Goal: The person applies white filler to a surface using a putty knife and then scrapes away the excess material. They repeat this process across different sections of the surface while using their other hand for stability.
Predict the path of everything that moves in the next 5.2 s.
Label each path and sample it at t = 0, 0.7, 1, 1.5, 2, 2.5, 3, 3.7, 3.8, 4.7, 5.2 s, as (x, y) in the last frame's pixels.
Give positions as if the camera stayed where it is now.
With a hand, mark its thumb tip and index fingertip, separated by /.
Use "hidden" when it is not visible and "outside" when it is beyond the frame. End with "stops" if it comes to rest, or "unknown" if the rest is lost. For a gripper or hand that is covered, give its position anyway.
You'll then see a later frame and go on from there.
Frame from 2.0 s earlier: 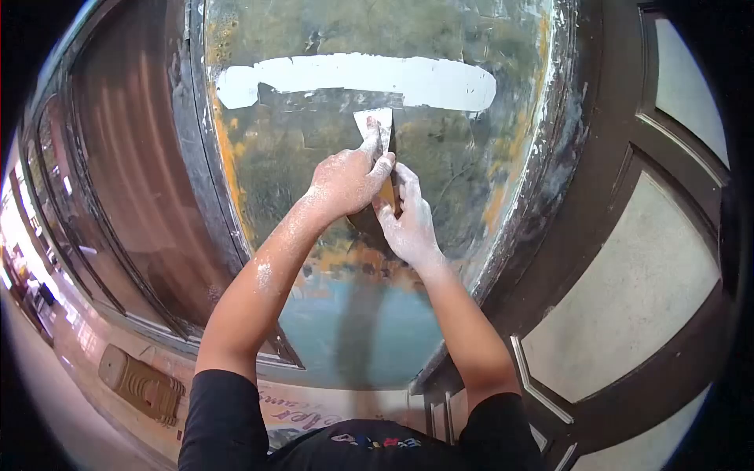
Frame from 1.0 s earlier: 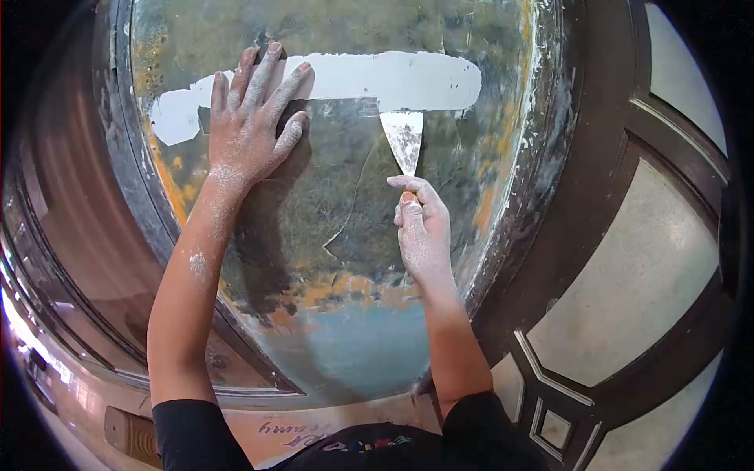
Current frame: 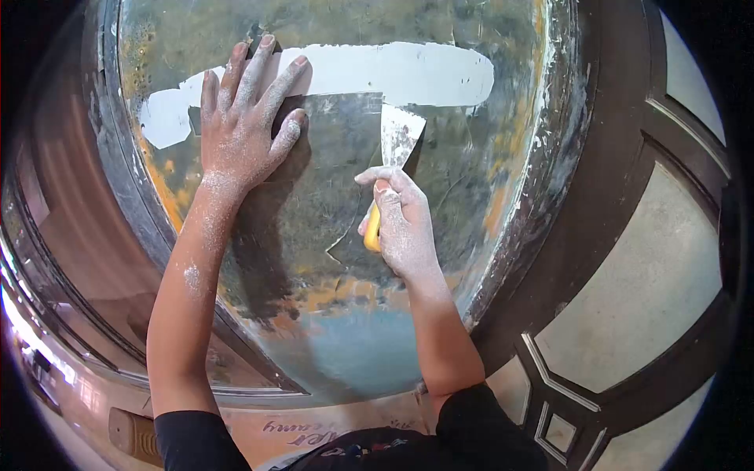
putty knife with yellow handle: (395, 154) (389, 149) (387, 148) (383, 146) (414, 153) (418, 153) (415, 156) (413, 150) (411, 149) (402, 145) (399, 141)
right hand: (379, 186)/(360, 183) (366, 182)/(349, 177) (362, 181)/(345, 177) (358, 175)/(342, 170) (411, 189)/(389, 184) (417, 194)/(401, 170) (414, 173)/(420, 125) (405, 161)/(416, 125) (403, 158)/(416, 122) (391, 153)/(413, 116) (384, 150)/(409, 118)

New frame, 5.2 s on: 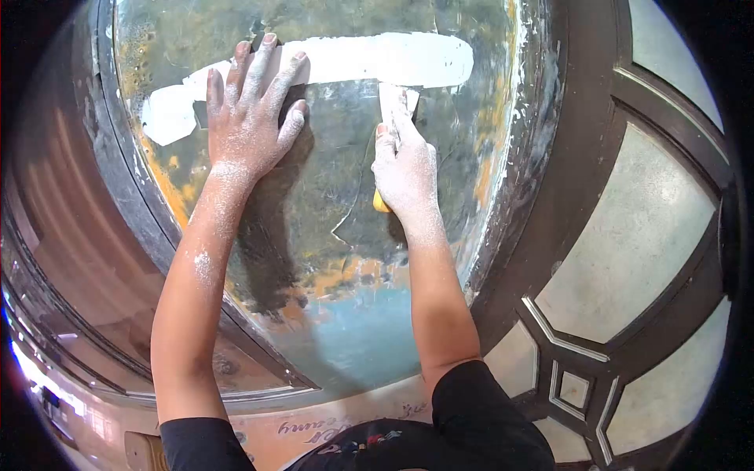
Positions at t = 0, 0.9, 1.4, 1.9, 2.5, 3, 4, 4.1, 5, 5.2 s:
putty knife with yellow handle: (394, 121) (386, 115) (415, 140) (443, 119) (439, 116) (456, 121) (429, 109) (419, 108) (378, 133) (370, 126)
left hand: (294, 102)/(301, 55) (297, 101)/(300, 53) (294, 108)/(298, 60) (286, 114)/(291, 68) (291, 117)/(290, 72) unknown
right hand: (382, 130)/(401, 100) (372, 123)/(384, 107) (408, 152)/(420, 120) (440, 128)/(446, 95) (438, 131)/(442, 99) (457, 131)/(455, 102) (431, 125)/(434, 84) (423, 126)/(421, 83) (381, 145)/(381, 103) (367, 142)/(372, 99)

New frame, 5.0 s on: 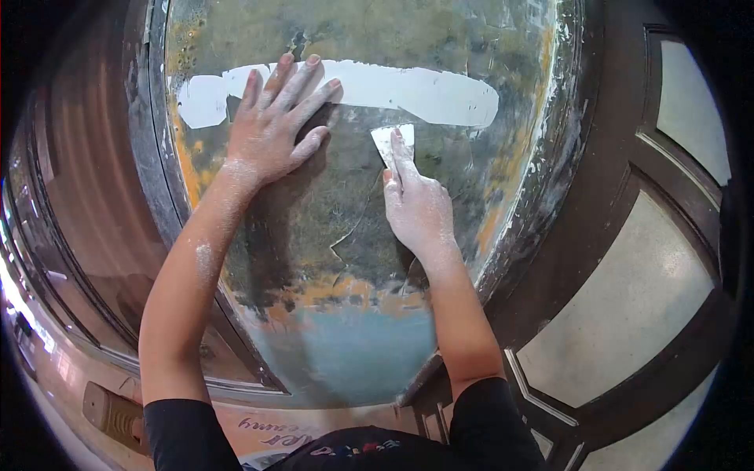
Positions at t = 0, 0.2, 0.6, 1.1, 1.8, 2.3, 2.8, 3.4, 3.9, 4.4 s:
putty knife with yellow handle: (392, 162) (385, 154) (375, 144) (371, 143) (369, 150) (360, 146) (344, 143) (311, 143) (282, 138) (289, 140)
left hand: (318, 123)/(332, 78) (282, 110)/(293, 64) (274, 106)/(283, 62) unknown
right hand: (392, 175)/(401, 135) (379, 169)/(393, 129) (369, 154)/(386, 115) (364, 152)/(381, 115) (364, 160)/(377, 131) (356, 155)/(373, 119) (335, 151)/(352, 118) (303, 150)/(323, 113) (275, 147)/(291, 110) (284, 154)/(299, 115)

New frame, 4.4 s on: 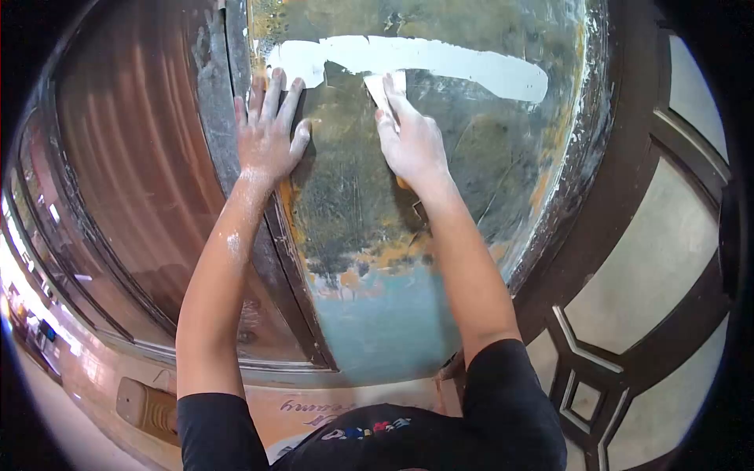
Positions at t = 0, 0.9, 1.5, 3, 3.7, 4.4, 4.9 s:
putty knife with yellow handle: (386, 105) (507, 83) (344, 54) (503, 109) (326, 128) (230, 50) (244, 32)
left hand: (301, 122)/(297, 79) (295, 79)/(288, 41) (279, 85)/(265, 48) (521, 157)/(483, 111) (332, 153)/(303, 121) (213, 55)/(200, 61) (225, 33)/(197, 29)
right hand: (385, 116)/(392, 84) (521, 87)/(497, 66) (363, 57)/(345, 48) (509, 114)/(497, 121) (444, 4)/outside (386, 13)/outside unknown

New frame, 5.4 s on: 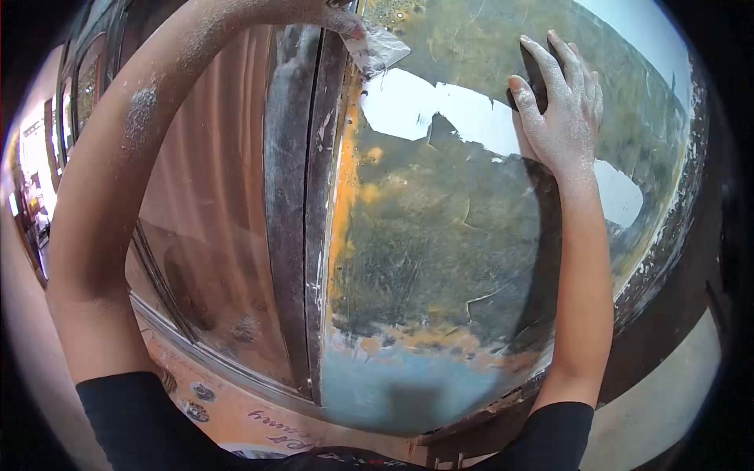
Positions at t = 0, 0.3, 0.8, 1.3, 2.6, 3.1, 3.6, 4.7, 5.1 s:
putty knife with yellow handle: (364, 40) (375, 43) (332, 49) (347, 46) (394, 37) (402, 35) (412, 45) (424, 53) (437, 11)
left hand: (344, 30)/(313, 3) (357, 29)/outside (311, 43)/(279, 32) (328, 37)/(303, 16) (387, 26)/outside (389, 19)/outside (406, 34)/outside (440, 5)/outside outside
right hand: (517, 79)/(524, 39) (519, 78)/(526, 40) (519, 82)/(527, 44) (514, 83)/(528, 45) (519, 88)/(529, 52) (519, 89)/(530, 53) (519, 89)/(530, 55) (549, 109)/(551, 78) (547, 106)/(552, 78)

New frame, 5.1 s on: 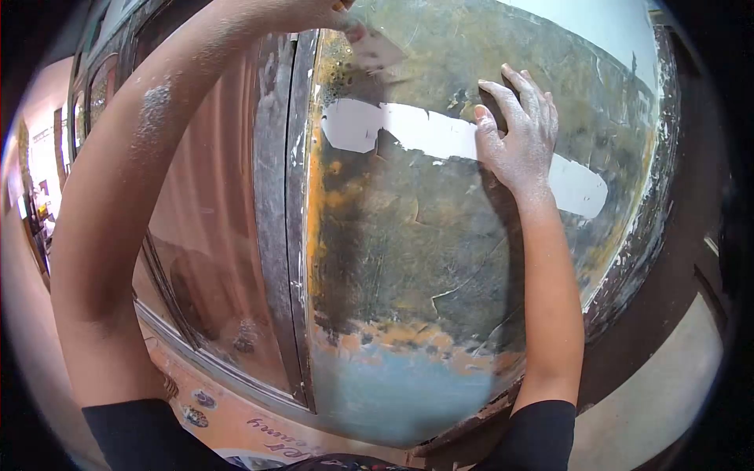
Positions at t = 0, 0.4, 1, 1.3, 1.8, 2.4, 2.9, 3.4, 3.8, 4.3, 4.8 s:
putty knife with yellow handle: (369, 45) (454, 63) (478, 68) (441, 77) (417, 80) hidden hidden hidden hidden hidden hidden
left hand: (344, 37)/(325, 7) (439, 65)/(412, 71) (387, 126)/(390, 89) (348, 134)/(345, 89) (347, 134)/(346, 92) stops
right hand: (481, 108)/(485, 83) (467, 116)/(457, 86) (501, 76)/(495, 79) (462, 69)/(477, 76) (414, 51)/(444, 41) (400, 68)/(419, 42) (395, 80)/(400, 53) (393, 82)/(396, 58) (406, 81)/(414, 60) (442, 64)/(466, 54) (432, 116)/(463, 122)

